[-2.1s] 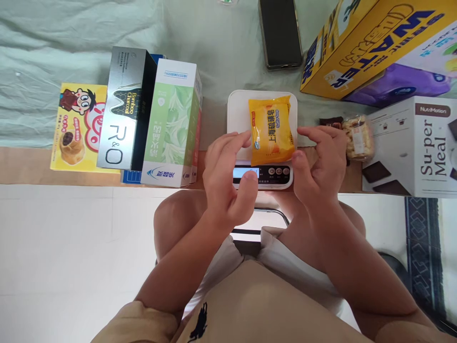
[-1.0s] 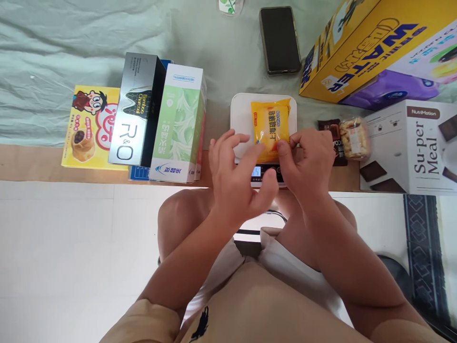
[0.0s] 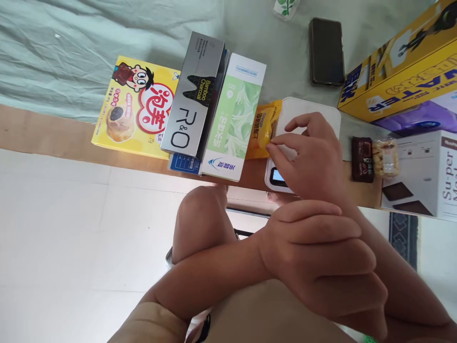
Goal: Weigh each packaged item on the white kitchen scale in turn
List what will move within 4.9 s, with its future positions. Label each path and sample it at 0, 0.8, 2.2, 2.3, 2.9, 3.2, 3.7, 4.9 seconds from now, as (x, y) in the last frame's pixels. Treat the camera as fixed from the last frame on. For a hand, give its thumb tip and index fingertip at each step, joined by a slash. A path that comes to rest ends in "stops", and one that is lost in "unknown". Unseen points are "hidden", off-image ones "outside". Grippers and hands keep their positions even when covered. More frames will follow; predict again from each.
clear-wrapped pastry snack: (386, 158) (386, 158) (391, 158) (390, 159) (384, 161) (385, 135) (334, 132) (337, 133)
left hand: (390, 298)/(348, 289) (358, 258)/(333, 251) (364, 222)/(370, 233) (364, 221)/(370, 230) (362, 217)/(367, 226) (357, 197)/(358, 207) (330, 187)/(330, 197) (323, 182)/(332, 206)
right hand: (270, 143)/(269, 145) (277, 152)/(275, 133) (370, 167)/(392, 149) unknown

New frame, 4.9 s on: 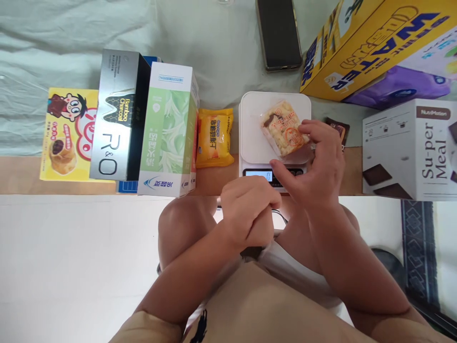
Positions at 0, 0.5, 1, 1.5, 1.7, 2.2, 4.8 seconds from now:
clear-wrapped pastry snack: (285, 130) (250, 134) (207, 125) (218, 128) (215, 132) stops
brown cocoa biscuit packet: (337, 131) (337, 131) (337, 131) (337, 131) (337, 131) (337, 131) (282, 131)
left hand: (262, 191)/(270, 218) (254, 217)/(259, 241) (225, 229)/(222, 257) (243, 221)/(244, 249) (244, 220)/(245, 247) (252, 216)/(255, 242) (257, 196)/(264, 217)
right hand: (271, 161)/(295, 130) (251, 154)/(260, 142) (204, 152)/(210, 136) (225, 154)/(215, 140) (229, 150)/(220, 149) (264, 164)/(267, 156) (286, 151)/(295, 137)

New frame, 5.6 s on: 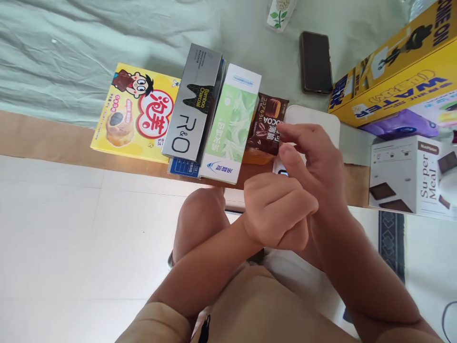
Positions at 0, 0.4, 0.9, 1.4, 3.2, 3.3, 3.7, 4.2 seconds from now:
cream Dove jar: hidden hidden outside outside (364, 137) stops
left hand: (290, 199)/(303, 219) (290, 198)/(304, 219) (321, 205)/(339, 222) (364, 209)/(379, 224) (371, 170)/(373, 118) (386, 175)/(369, 127) (359, 179)/(355, 133) (355, 183)/(367, 136)
right hand: (281, 145)/(272, 129) (276, 143)/(271, 122) (390, 223)/(399, 214) outside (333, 162)/(373, 116) (361, 167)/(385, 122) (386, 172)/(397, 130) (381, 169)/(401, 130)

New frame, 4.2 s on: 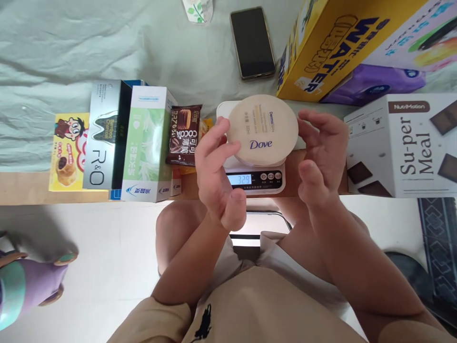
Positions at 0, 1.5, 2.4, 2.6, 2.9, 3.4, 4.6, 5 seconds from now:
cream Dove jar: (262, 131) (244, 121) (193, 75) stops
white Super Meal box: (406, 146) (406, 146) (406, 146) (406, 146) (406, 146) (412, 142) (259, 129) (258, 129)
left hand: (241, 197)/(236, 144) (228, 199)/(235, 167) (284, 241)/(273, 214) (236, 229)/(241, 186) (344, 223)/(340, 185) (432, 237)/(384, 149) (221, 243)/(192, 186) (226, 203)/(202, 184)
right hand: (300, 167)/(310, 115) (234, 168)/(264, 75) (199, 99)/(193, 17) unknown

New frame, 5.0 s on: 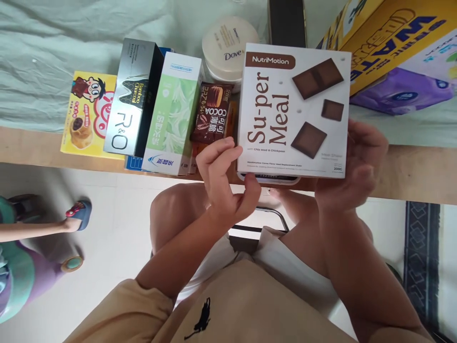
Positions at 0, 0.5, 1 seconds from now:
white Super Meal box: (293, 112) (300, 103) (301, 103)
left hand: (254, 181)/(247, 151) (252, 169)/(245, 150) (255, 181)/(245, 152)
right hand: (367, 166)/(353, 129) (341, 171)/(344, 130) (354, 171)/(349, 129)

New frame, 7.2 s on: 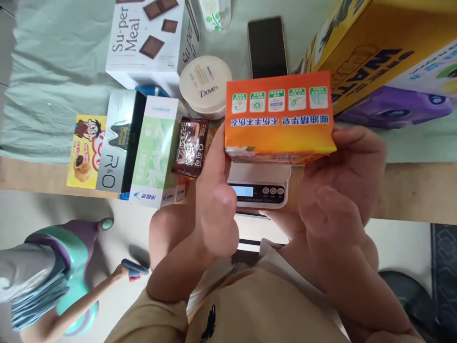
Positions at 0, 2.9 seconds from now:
orange soap multipack: (279, 116) (58, 20)
right hand: (310, 195)/(326, 141) (106, 107)/outside

